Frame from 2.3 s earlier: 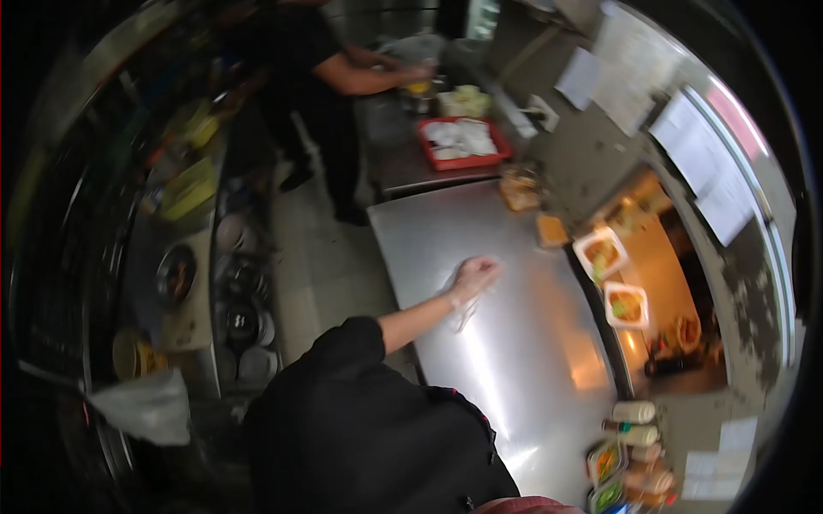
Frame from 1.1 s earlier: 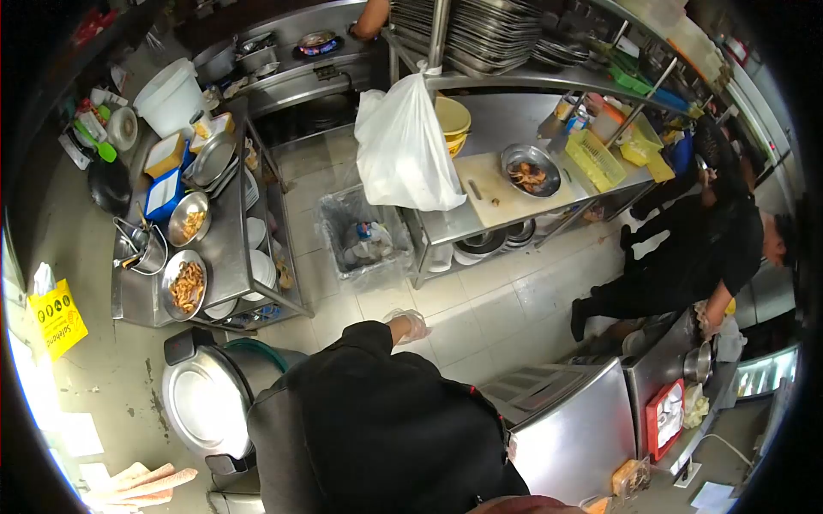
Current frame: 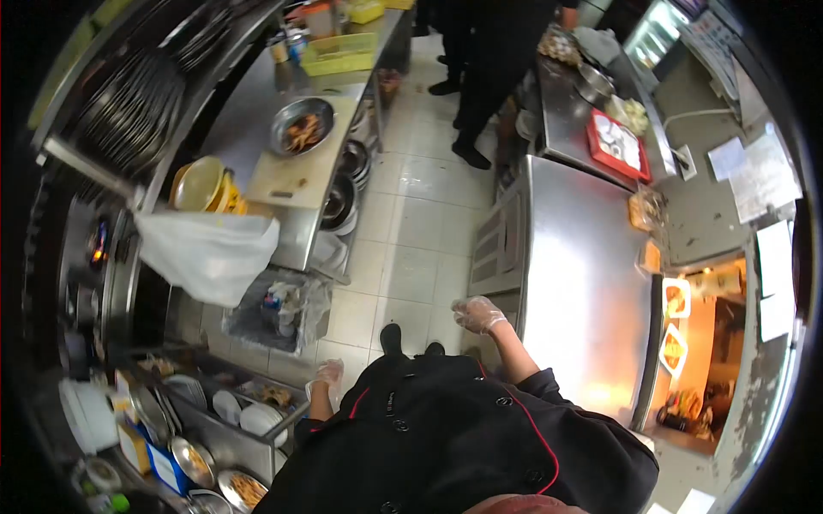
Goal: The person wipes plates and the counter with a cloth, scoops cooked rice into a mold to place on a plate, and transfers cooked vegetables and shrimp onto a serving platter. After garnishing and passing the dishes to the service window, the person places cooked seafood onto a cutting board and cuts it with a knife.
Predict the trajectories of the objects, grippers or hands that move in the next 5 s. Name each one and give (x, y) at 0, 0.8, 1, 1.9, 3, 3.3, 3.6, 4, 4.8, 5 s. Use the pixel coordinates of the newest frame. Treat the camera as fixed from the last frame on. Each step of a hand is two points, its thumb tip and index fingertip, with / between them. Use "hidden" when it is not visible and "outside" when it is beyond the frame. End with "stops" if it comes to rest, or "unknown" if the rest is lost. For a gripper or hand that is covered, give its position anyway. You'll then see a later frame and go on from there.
white oval platter: hidden (527, 118) (527, 118) hidden (483, 103) (493, 98) (560, 171) (531, 356) (425, 499) outside
left hand: (341, 369)/(340, 372) (486, 136)/(492, 134) (507, 114)/(510, 115) (529, 90)/(530, 95) (444, 94)/(442, 95) (444, 77)/(445, 77) (528, 119)/(531, 123) (565, 313)/(555, 328) (460, 454)/(456, 455) (520, 469)/(512, 473)
right hand: (460, 317)/(458, 309) (528, 215)/(523, 213) (531, 204)/(522, 202) (519, 179)/(518, 182) (532, 194)/(526, 194) (533, 220)/(529, 217) (515, 275)/(515, 271) (459, 318)/(461, 315) (370, 499)/(377, 501) outside

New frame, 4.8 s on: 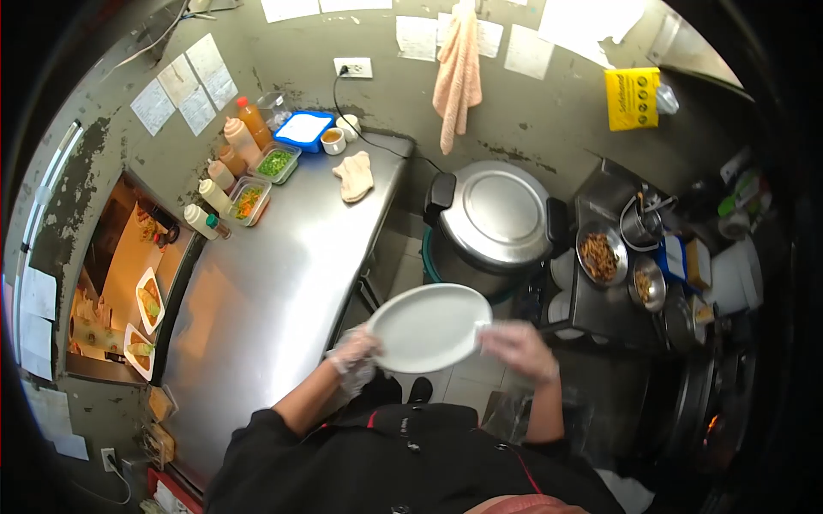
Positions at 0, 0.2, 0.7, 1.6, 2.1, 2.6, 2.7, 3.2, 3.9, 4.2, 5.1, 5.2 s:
white oval platter: (428, 328) (357, 276) (260, 265) (250, 277) (271, 397) (244, 371) (242, 366) (230, 328) (230, 328) (230, 328) (250, 315) (259, 318)
large peach towel: (458, 75) (458, 75) (461, 28) (274, 311) (289, 320) (299, 347) (286, 337) (300, 382) (253, 287) (216, 259) (274, 268) (264, 273)
left hand: (380, 345)/(384, 336) (318, 325)/(327, 306) (286, 326)/(287, 313) (315, 347)/(286, 351) (304, 421)/(279, 424) (295, 371)/(285, 382) (301, 372)/(296, 379) (312, 369)/(316, 372) (280, 300)/(277, 304) (234, 268)/(231, 271) (292, 319)/(280, 314) (306, 324)/(294, 318)
right hand: (488, 345)/(481, 333) (470, 156)/(481, 148) (437, 41)/(445, 48) (282, 343)/(262, 349) (274, 332)/(271, 334) (281, 342)/(290, 351) (268, 334)/(273, 337) (301, 364)/(291, 368) (261, 279)/(245, 276) (224, 259)/(220, 267) (268, 276)/(274, 287) (247, 277)/(252, 287)

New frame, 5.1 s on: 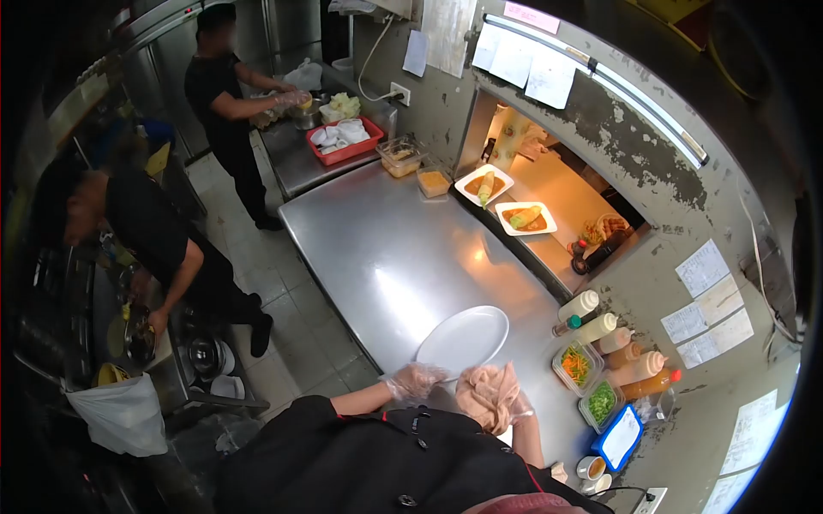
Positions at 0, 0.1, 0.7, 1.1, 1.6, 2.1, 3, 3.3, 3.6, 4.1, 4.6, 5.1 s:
large peach towel: (489, 394) (491, 379) (426, 359) (459, 411) (437, 428) (362, 455) (357, 462) (348, 454) (344, 449) (333, 457) (322, 481) outside
left hand: (437, 383)/(447, 374) (429, 388)/(440, 380) (422, 376)/(426, 350) (423, 377)/(421, 340) (424, 408)/(428, 427) (376, 456)/(364, 465) (374, 460)/(362, 465) (343, 461)/(351, 455) (335, 452)/(339, 457) (329, 464)/(329, 457) (319, 483)/(320, 481) (241, 510)/outside
right hand: (487, 382)/(475, 380) (497, 358)/(488, 356) (427, 370)/(432, 359) (468, 411)/(460, 400) (415, 455)/(418, 445) outside outside outside outside outside outside outside

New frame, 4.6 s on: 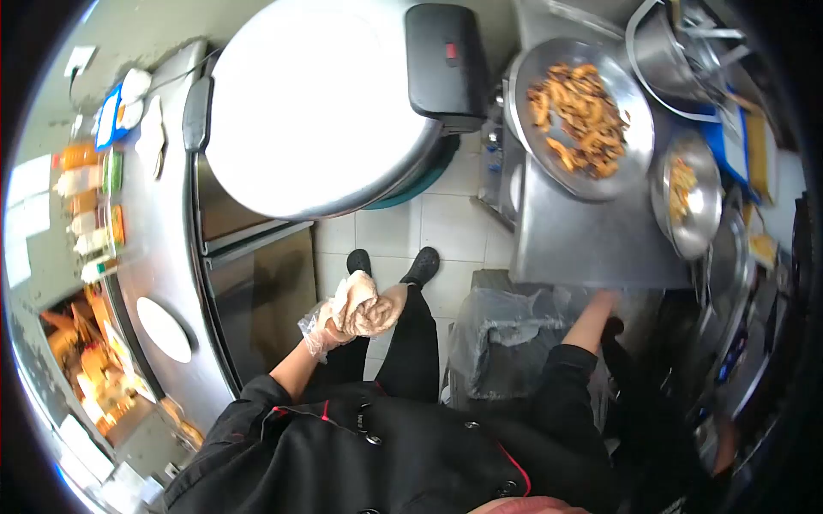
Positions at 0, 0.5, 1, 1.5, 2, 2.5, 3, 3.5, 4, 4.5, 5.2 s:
large peach towel: (365, 306) (503, 377) (444, 422) (392, 240) (394, 419) (399, 397) outside outside (381, 435) (285, 425) (328, 432)
small white square plate: hidden (549, 364) (507, 414) (410, 499) (411, 508) outside outside outside hidden outside outside
left hand: (368, 310)/(373, 302) (468, 399)/(495, 368) (461, 429)/(507, 376) (370, 228)/(418, 186) (408, 415)/(449, 363) (408, 395)/(441, 354) outside outside (366, 433)/(396, 381) (281, 436)/(282, 414) (303, 417)/(312, 382)
right hand: (606, 290)/(615, 292) (561, 394)/(548, 375) (500, 472)/(504, 445) outside/(493, 503) outside/(467, 498) outside outside outside unknown

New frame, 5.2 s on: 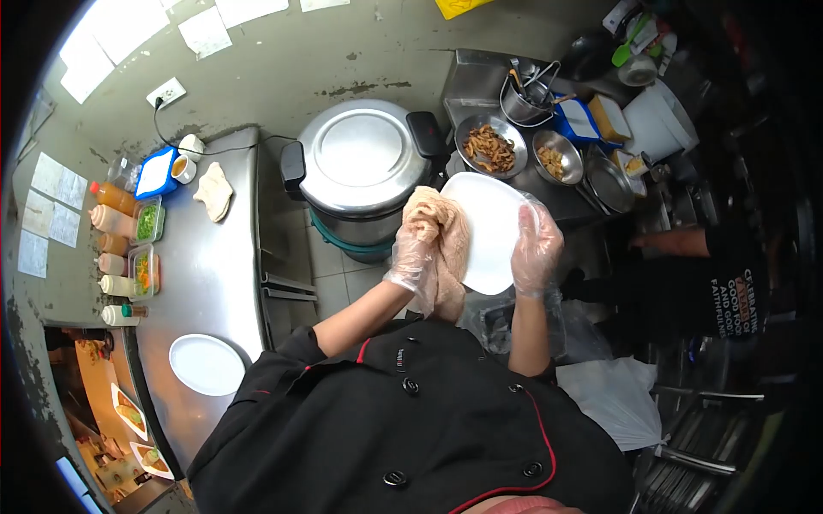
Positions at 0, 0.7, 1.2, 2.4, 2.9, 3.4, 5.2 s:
large peach towel: (440, 244) (434, 221) (474, 184) (440, 236) (398, 259) (433, 197) (482, 202)
small white square plate: (486, 231) (478, 225) (454, 259) (405, 232) (411, 206) (402, 226) (420, 245)
left hand: (434, 217)/(433, 205) (442, 220)/(434, 199) (453, 227)/(462, 189) (411, 252)/(411, 248) (375, 211)/(384, 214) (384, 217)/(385, 209) (395, 286)/(404, 277)
right hand: (522, 208)/(519, 204) (513, 232)/(514, 223) (503, 230)/(496, 227) (452, 212)/(472, 184) (397, 277)/(396, 255) (431, 212)/(435, 194) (451, 215)/(455, 209)

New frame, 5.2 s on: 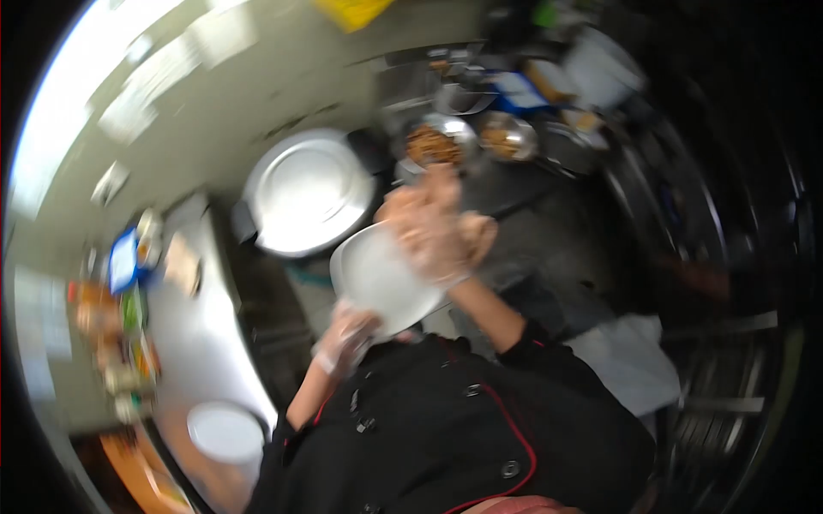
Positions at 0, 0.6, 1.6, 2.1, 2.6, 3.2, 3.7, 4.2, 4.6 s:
large peach towel: (435, 212) (448, 237) (394, 263) (384, 306) (355, 338) (262, 362) (188, 333) (139, 218) (142, 147)
small white square plate: (383, 276) (397, 287) (374, 228) (372, 246) (301, 285) (192, 368) stops
left hand: (370, 325)/(375, 314) (387, 320)/(388, 288) (365, 284)/(362, 253) (343, 254)/(339, 256) (271, 307)/(285, 307) (219, 390)/(221, 389) (188, 364)/(192, 349) (144, 253)/(115, 249) (173, 185)/(161, 166)
right hand: (407, 235)/(409, 227) (422, 245)/(428, 228) (366, 271)/(366, 255) (385, 228)/(364, 230) (331, 307)/(320, 304) (240, 345)/(241, 339) (170, 297)/(174, 296) (132, 165)/(134, 163) (116, 97)/(116, 94)

